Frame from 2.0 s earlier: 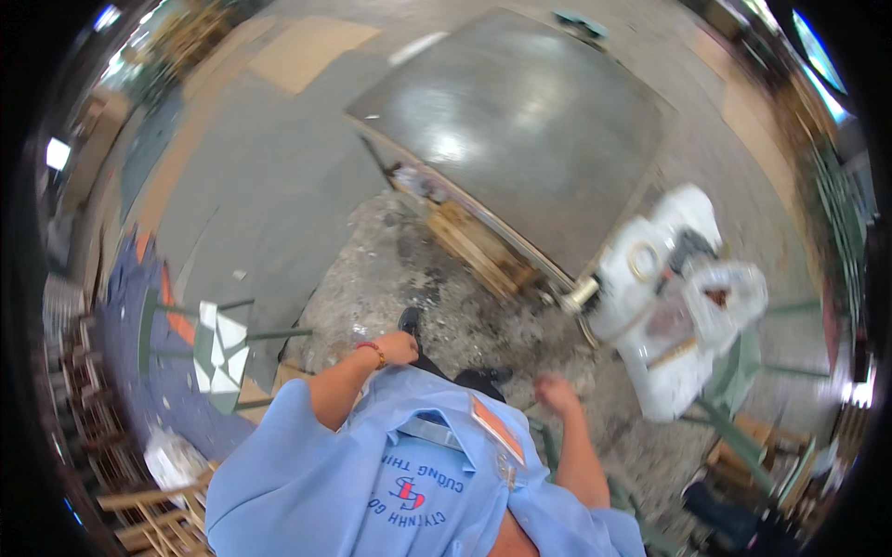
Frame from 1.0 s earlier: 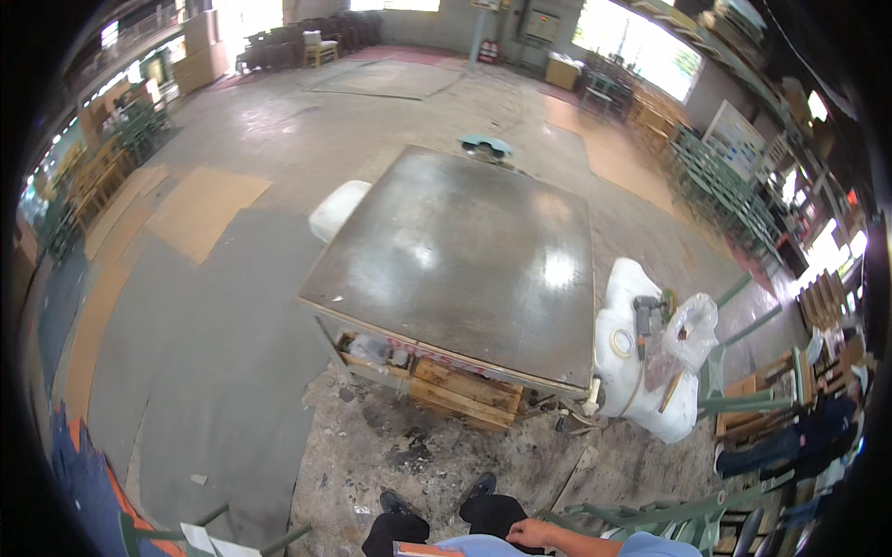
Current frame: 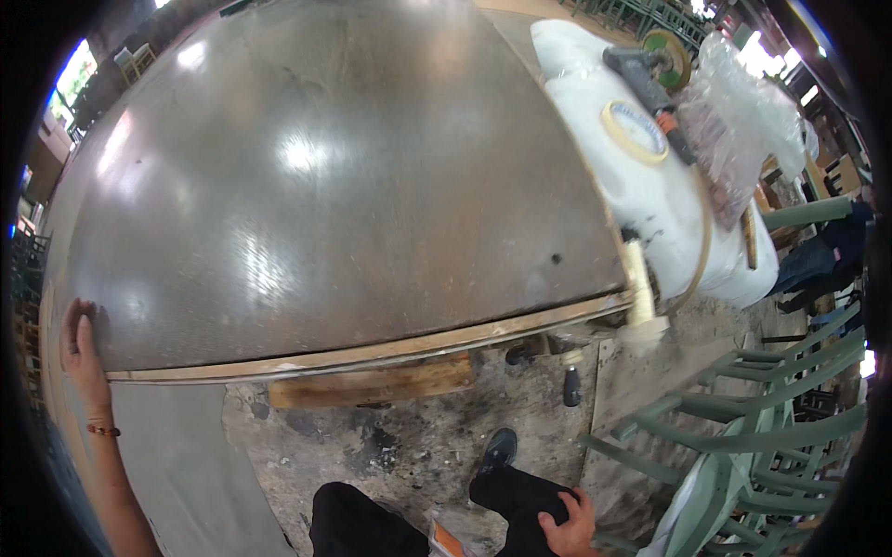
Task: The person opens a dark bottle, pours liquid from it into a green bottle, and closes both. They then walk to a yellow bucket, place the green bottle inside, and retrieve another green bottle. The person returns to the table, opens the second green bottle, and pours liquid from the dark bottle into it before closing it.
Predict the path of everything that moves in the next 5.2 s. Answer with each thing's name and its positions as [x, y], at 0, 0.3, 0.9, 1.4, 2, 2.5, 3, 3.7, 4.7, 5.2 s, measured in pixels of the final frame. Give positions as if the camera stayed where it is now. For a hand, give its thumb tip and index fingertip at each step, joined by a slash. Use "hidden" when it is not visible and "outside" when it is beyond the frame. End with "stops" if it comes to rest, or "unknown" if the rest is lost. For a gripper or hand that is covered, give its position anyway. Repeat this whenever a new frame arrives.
left hand: [81, 319]/[78, 296] [89, 292]/[83, 275] [87, 292]/[84, 272] [85, 317]/[69, 296] [328, 456]/[348, 460] [244, 355]/[249, 352] [269, 369]/[268, 365] [271, 365]/[267, 358] [209, 349]/[207, 341] [205, 352]/[208, 349]
right hand: [541, 515]/[563, 490] [545, 519]/[573, 500] [547, 478]/[564, 459] [213, 207]/[260, 123] [235, 206]/[275, 142] [226, 213]/[259, 147] [227, 210]/[262, 150] [238, 203]/[268, 149] [242, 216]/[270, 165] [227, 223]/[254, 174]

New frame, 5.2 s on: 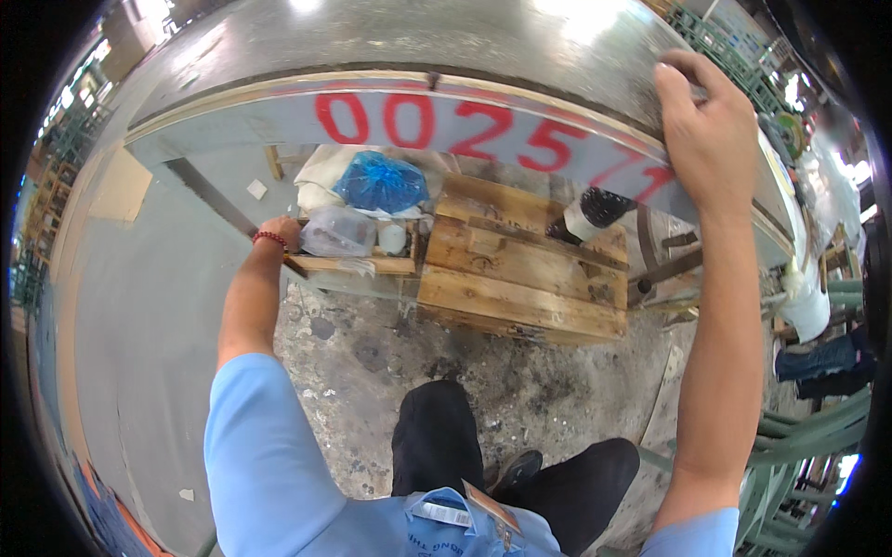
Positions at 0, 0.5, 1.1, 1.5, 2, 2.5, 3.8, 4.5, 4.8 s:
small green cup: hidden [302, 209] [497, 328] [368, 313] [293, 228] [387, 253] [512, 273] [522, 278] [522, 278]
white-handled brush: hidden hidden [805, 293] hidden hidden hidden [810, 260] [546, 323] [374, 277]
left hand: [286, 239]/[288, 239] [305, 228]/[300, 184] [474, 345]/[488, 283] [384, 318]/[351, 288] [275, 213]/[290, 212] [405, 261]/[391, 237] [516, 286]/[497, 246] [550, 351]/[544, 330] [405, 301]/[401, 290]
right hand: [663, 62]/[668, 53] [652, 61]/[652, 51] [647, 71]/[638, 55] [652, 74]/[646, 68] [655, 75]/[651, 68] [649, 78]/[642, 72] [788, 271]/[801, 257] [549, 373]/[569, 345] [619, 305]/[653, 241]

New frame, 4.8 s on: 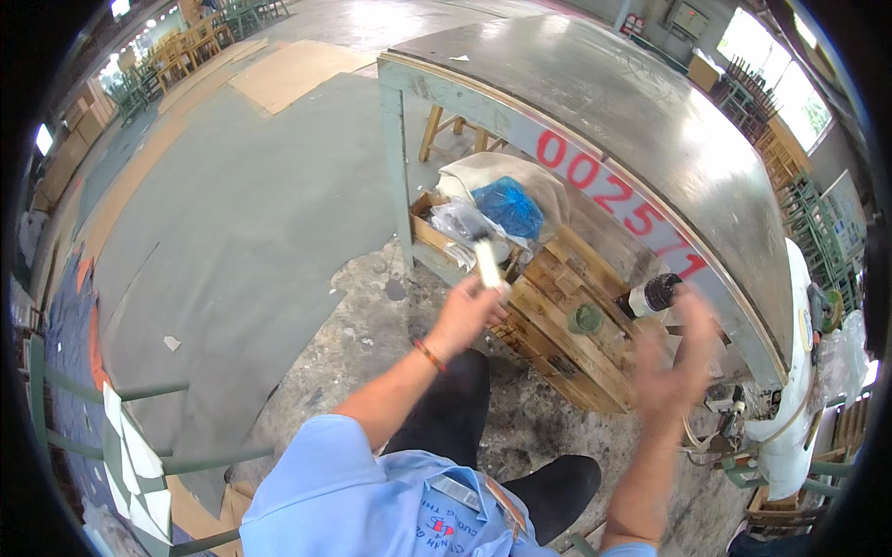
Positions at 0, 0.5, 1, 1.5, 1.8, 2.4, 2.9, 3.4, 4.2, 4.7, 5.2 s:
white-handled brush: [486, 260] [420, 216] [424, 192] [422, 185] [423, 194] [435, 211] hidden hidden hidden [465, 234] [465, 234]
dark bottle with white label: [651, 295] [651, 295] [651, 295] [651, 295] [651, 295] [651, 295] [651, 295] [651, 295] [651, 295] [650, 279] [669, 365]
left hand: [500, 287]/[497, 282] [435, 222]/[419, 227] [430, 203]/[419, 200] [425, 198]/[413, 199] [429, 201]/[414, 204] [424, 201]/[420, 219] [420, 192]/[410, 205] [428, 192]/[410, 199] [477, 210]/[474, 200] [655, 303]/[646, 264] [661, 386]/[684, 345]
right hand: [646, 332]/[679, 291] [704, 207]/[716, 200] [708, 211]/[718, 206] [711, 214]/[719, 208] [711, 214]/[720, 208] [708, 210]/[716, 206] [709, 209]/[716, 206] [702, 204]/[709, 203] [809, 377]/[810, 365] [714, 389]/[717, 373] [652, 426]/[678, 409]

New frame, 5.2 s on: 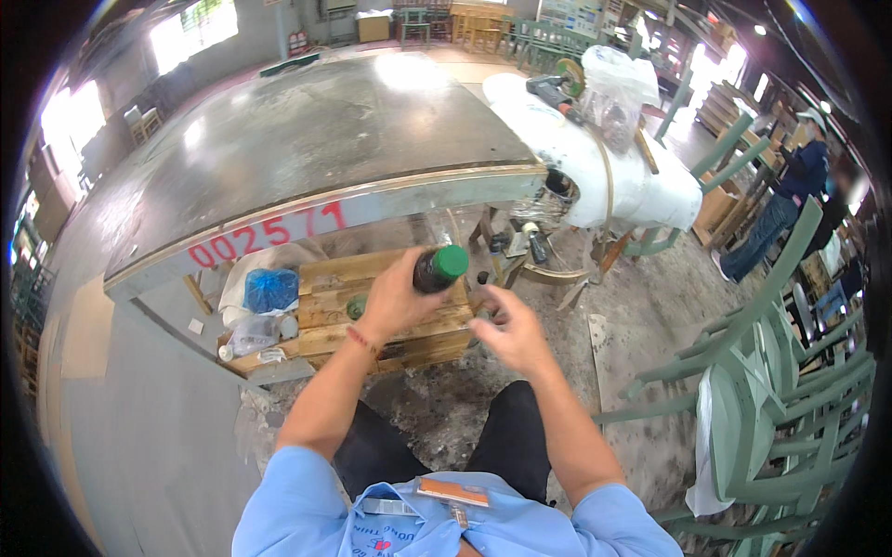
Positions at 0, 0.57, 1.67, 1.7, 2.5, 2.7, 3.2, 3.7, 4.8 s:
dark bottle with white label: [435, 273] [445, 351] [426, 309] [423, 305] [422, 293] [425, 294] [428, 278] [442, 281] [423, 288]
green bottle cap: [450, 260] [442, 309] [422, 279] [423, 274] [429, 263] [437, 264] [426, 233] [323, 324] [316, 326]
left hand: [448, 291]/[431, 248] [440, 333]/[448, 297] [433, 300]/[413, 275] [432, 294]/[419, 265] [427, 255]/[413, 250] [432, 268]/[436, 253] [428, 247]/[408, 229] [331, 333]/[302, 313] [295, 371]/[274, 357]
right hand: [477, 321]/[487, 287] [438, 376]/[443, 329] [415, 331]/[430, 287] [413, 325]/[428, 281] [410, 307]/[424, 273] [409, 308]/[423, 273] [410, 300]/[427, 267] [427, 308]/[454, 269] [569, 188]/[562, 186]

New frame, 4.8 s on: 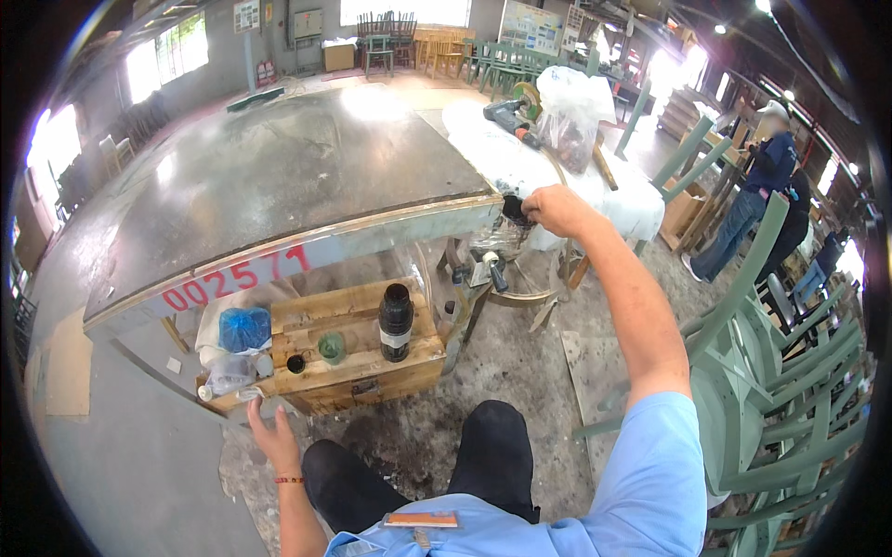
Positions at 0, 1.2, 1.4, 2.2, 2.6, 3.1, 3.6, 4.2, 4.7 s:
dark bottle with white label: [396, 323] [396, 323] [396, 323] [402, 322] [408, 396] [410, 410] [407, 408] stops
black plastic cup: [516, 210] [438, 169] [442, 166] [469, 320] [453, 359] [434, 379] [428, 372] [418, 371] [414, 367]
left hand: [277, 408]/[256, 395] [327, 406]/[304, 387] [368, 387]/[345, 364] [417, 337]/[389, 306] [421, 416]/[399, 372] [421, 431]/[401, 387] [420, 430]/[400, 386] [422, 427]/[401, 386] [421, 423]/[398, 381]
right hand: [530, 215]/[523, 214] [445, 178]/[469, 144] [421, 179]/[468, 151] [468, 344]/[476, 296] [464, 378]/[455, 337] [453, 395]/[432, 361] [453, 389]/[422, 362] [447, 382]/[414, 367] [437, 376]/[415, 366]

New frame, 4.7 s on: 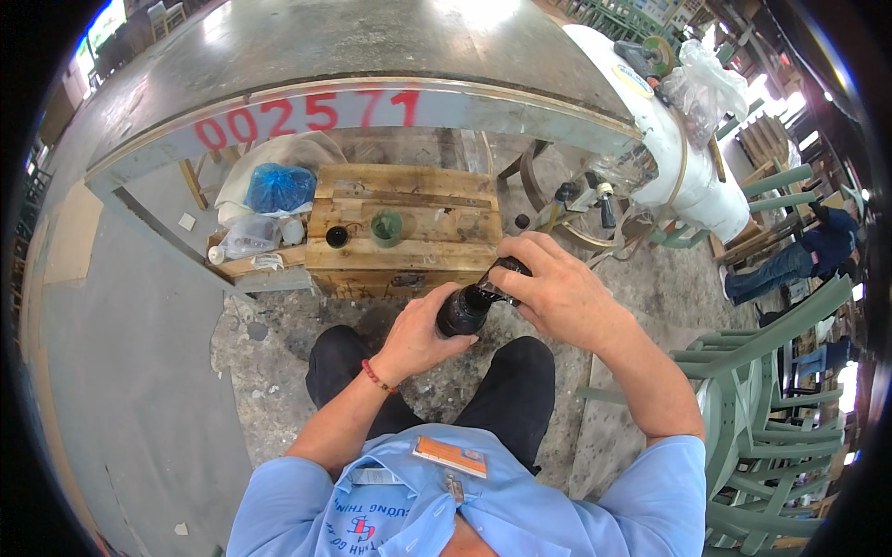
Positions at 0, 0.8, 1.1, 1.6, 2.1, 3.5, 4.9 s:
dark bottle with white label: [461, 312] [471, 310] [475, 310] [482, 306] [488, 299] [484, 290] [477, 284]
black plastic cup: [505, 280] [512, 275] [519, 278] [530, 272] [537, 265] [533, 253] [518, 244]
left hand: [471, 341]/[458, 286] [480, 340]/[466, 284] [483, 338]/[471, 283] [491, 336]/[480, 280] [497, 328]/[485, 272] [491, 320]/[482, 261] [485, 315]/[471, 255]
right hand: [521, 297]/[503, 279] [526, 299]/[515, 278] [532, 305]/[519, 285] [542, 304]/[534, 281] [548, 297]/[540, 275] [544, 286]/[534, 264] [531, 276]/[522, 256]

